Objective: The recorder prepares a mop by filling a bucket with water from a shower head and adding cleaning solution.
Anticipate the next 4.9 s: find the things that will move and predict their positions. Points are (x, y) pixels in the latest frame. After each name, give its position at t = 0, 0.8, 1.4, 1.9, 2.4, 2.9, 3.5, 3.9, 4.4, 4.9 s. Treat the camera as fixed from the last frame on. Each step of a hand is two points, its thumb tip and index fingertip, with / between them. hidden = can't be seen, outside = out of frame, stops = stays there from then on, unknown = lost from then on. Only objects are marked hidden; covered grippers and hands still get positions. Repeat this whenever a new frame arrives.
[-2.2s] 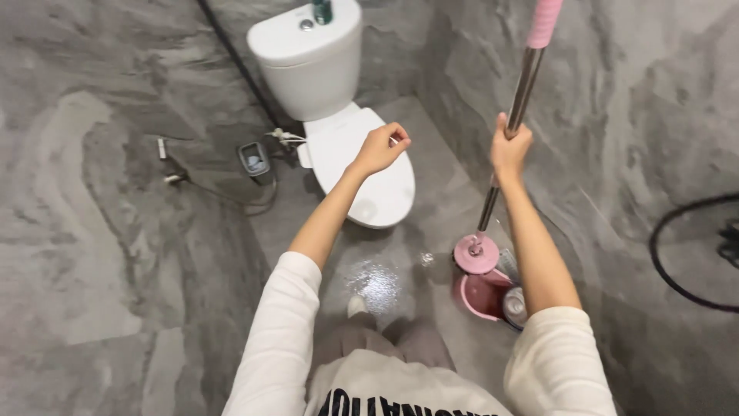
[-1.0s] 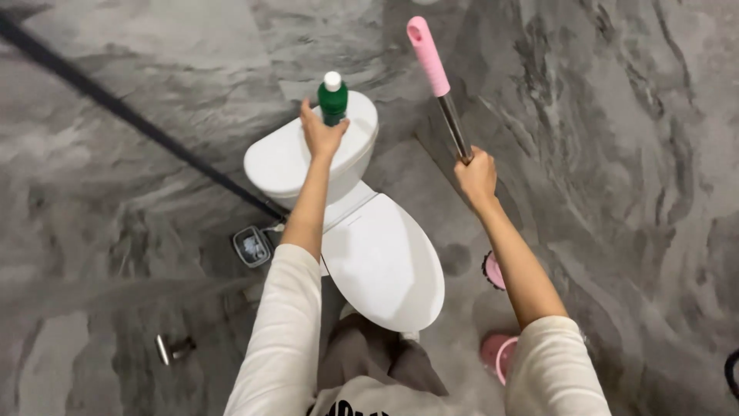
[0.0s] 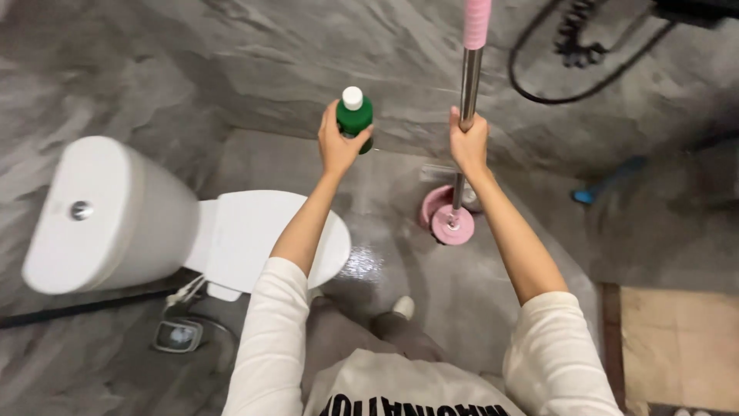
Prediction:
pink spin mop with steel handle: (466, 127) (616, 116) (594, 121) (630, 85) (613, 81) (570, 97) stops
green cleaning solution bottle: (356, 121) (496, 107) (512, 116) (534, 114) (528, 114) (531, 113) (548, 131) (545, 162) (563, 169) (564, 176)
white bottle cap: (352, 98) (564, 62) (593, 65) (631, 60) (625, 55) (626, 61) (645, 70) (651, 100) (658, 138) (657, 154)
left hand: (371, 126)/(341, 98) (524, 110)/(515, 78) (547, 113)/(533, 84) (577, 110)/(562, 84) (571, 106)/(555, 82) (573, 109)/(558, 84) (594, 109)/(574, 85) (586, 112)/(574, 112) (598, 141)/(582, 137) (598, 149)/(581, 146)
right hand: (450, 107)/(460, 129) (566, 126)/(572, 137) (557, 132)/(557, 130) (586, 95)/(592, 90) (584, 81)/(590, 82) (565, 105)/(583, 96) (559, 132)/(564, 107) (558, 161)/(565, 130) (578, 178)/(586, 145) (585, 187)/(585, 157)

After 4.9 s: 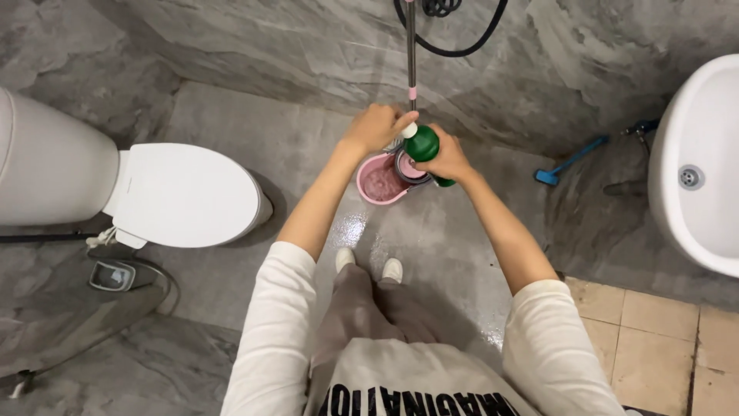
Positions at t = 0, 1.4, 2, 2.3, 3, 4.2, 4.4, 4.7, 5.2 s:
green cleaning solution bottle: (428, 153) (446, 183) (458, 191) (464, 191) (467, 191) (468, 189) (468, 188) (470, 187) (463, 151)
white bottle cap: (409, 129) (377, 136) (370, 147) (369, 148) (366, 149) (367, 147) (367, 147) (368, 144) (385, 112)
left hand: (415, 122)/(407, 118) (382, 129)/(381, 135) (376, 144)/(374, 148) (376, 144)/(374, 151) (373, 145)/(372, 152) (373, 143)/(374, 151) (374, 143)/(373, 151) (374, 141)/(372, 146) (395, 116)/(387, 118)
right hand: (413, 165)/(421, 131) (428, 191)/(438, 165) (439, 191)/(444, 182) (445, 190)/(450, 182) (448, 189)/(455, 181) (448, 188)/(456, 181) (449, 187)/(456, 180) (450, 188)/(457, 178) (443, 161)/(461, 130)

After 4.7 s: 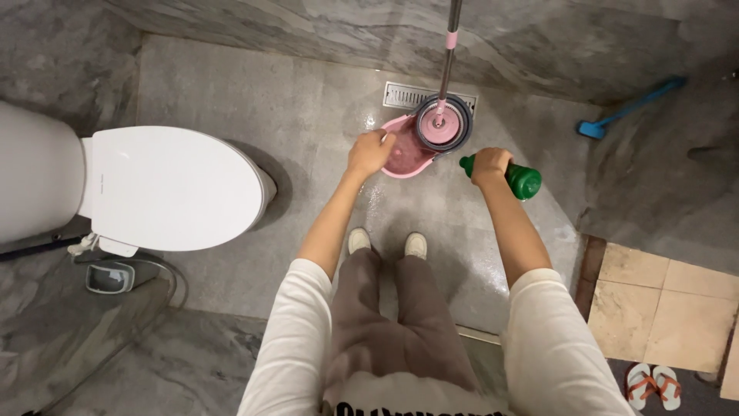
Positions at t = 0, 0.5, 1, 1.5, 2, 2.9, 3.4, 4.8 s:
green cleaning solution bottle: (502, 174) (509, 150) (376, 163) (50, 338) outside outside outside outside
white bottle cap: (385, 138) (414, 111) (323, 147) outside outside outside outside outside
left hand: (393, 135)/(388, 138) (428, 119)/(414, 118) (342, 154)/(321, 129) outside outside outside outside outside
right hand: (479, 177)/(486, 163) (484, 164)/(506, 122) (350, 191)/(356, 131) (38, 364)/(2, 314) outside outside outside outside/(28, 89)

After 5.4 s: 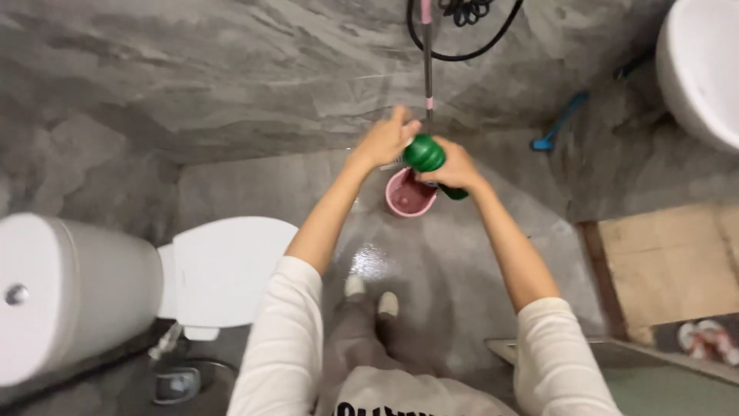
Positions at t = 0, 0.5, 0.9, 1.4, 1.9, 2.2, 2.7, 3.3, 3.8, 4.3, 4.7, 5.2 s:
green cleaning solution bottle: (434, 164) (462, 153) (478, 145) (487, 138) (498, 143) (507, 167) (510, 170) (513, 158) (396, 154) (67, 361) outside outside
white bottle cap: (409, 141) (445, 112) (462, 101) (469, 106) (440, 89) (433, 109) (425, 115) (432, 112) (358, 142) outside outside outside
left hand: (414, 128)/(406, 125) (449, 117)/(444, 119) (458, 119)/(469, 107) (470, 104)/(452, 118) (446, 100)/(435, 114) (436, 118)/(425, 129) (428, 125)/(417, 135) (432, 118)/(422, 127) (372, 128)/(357, 114) (43, 291)/outside outside outside
right hand: (420, 182)/(421, 148) (442, 171)/(448, 143) (460, 162)/(464, 138) (470, 158)/(477, 129) (478, 164)/(487, 138) (490, 180)/(495, 168) (493, 177)/(496, 170) (495, 177)/(502, 152) (382, 166)/(383, 121) (121, 325)/(107, 290) outside outside

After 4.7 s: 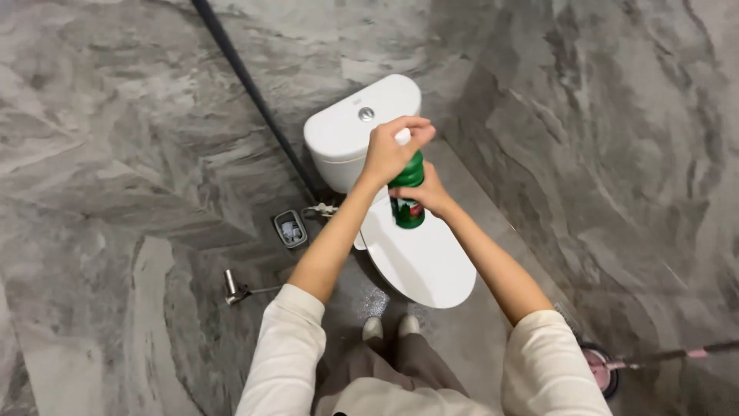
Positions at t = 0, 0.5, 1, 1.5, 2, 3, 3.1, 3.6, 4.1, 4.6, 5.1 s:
pink spin mop with steel handle: (676, 355) (676, 355) (676, 355) (676, 355) (676, 355) (676, 355) (676, 355) (723, 320) (691, 333) (693, 352) (645, 364)
green cleaning solution bottle: (406, 186) (392, 145) (402, 71) (405, 45) (418, 51) hidden hidden hidden hidden hidden hidden
white bottle cap: (403, 136) (375, 100) (410, 51) (410, 26) (422, 28) hidden hidden hidden hidden hidden hidden
left hand: (423, 129)/(425, 119) (389, 91)/(389, 97) (393, 77)/(391, 72) (398, 61)/(397, 56) (554, 113)/(554, 104) outside outside outside outside outside outside
right hand: (394, 192)/(398, 169) (378, 163)/(378, 140) (389, 91)/(399, 79) (396, 72)/(427, 58) (548, 138)/(567, 133) outside outside outside outside outside (716, 410)/(722, 398)

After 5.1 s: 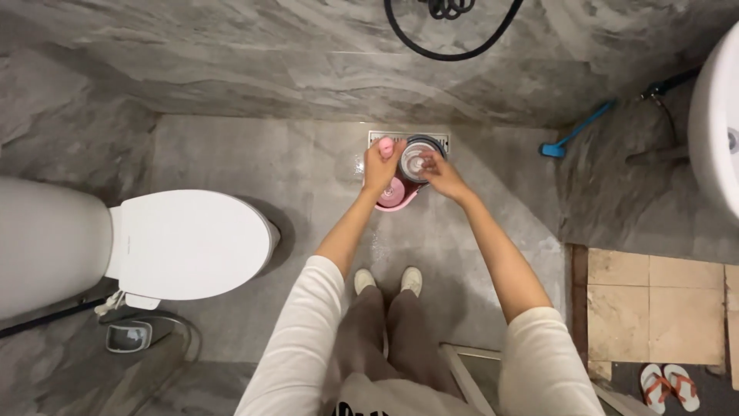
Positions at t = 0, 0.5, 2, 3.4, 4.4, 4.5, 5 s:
pink spin mop with steel handle: (388, 170) (399, 172) (419, 181) (398, 172) (430, 159) (427, 158) (411, 159)
left hand: (406, 142)/(398, 150) (413, 157)/(404, 147) (452, 185)/(447, 184) (363, 127)/(361, 119) (360, 131)/(352, 121) (383, 143)/(374, 130) (422, 155)/(419, 135)
right hand: (419, 172)/(419, 155) (423, 160)/(423, 149) (454, 129)/(440, 140) (393, 158)/(395, 159) (472, 113)/(472, 118) (457, 108)/(455, 109) (402, 127)/(409, 122)

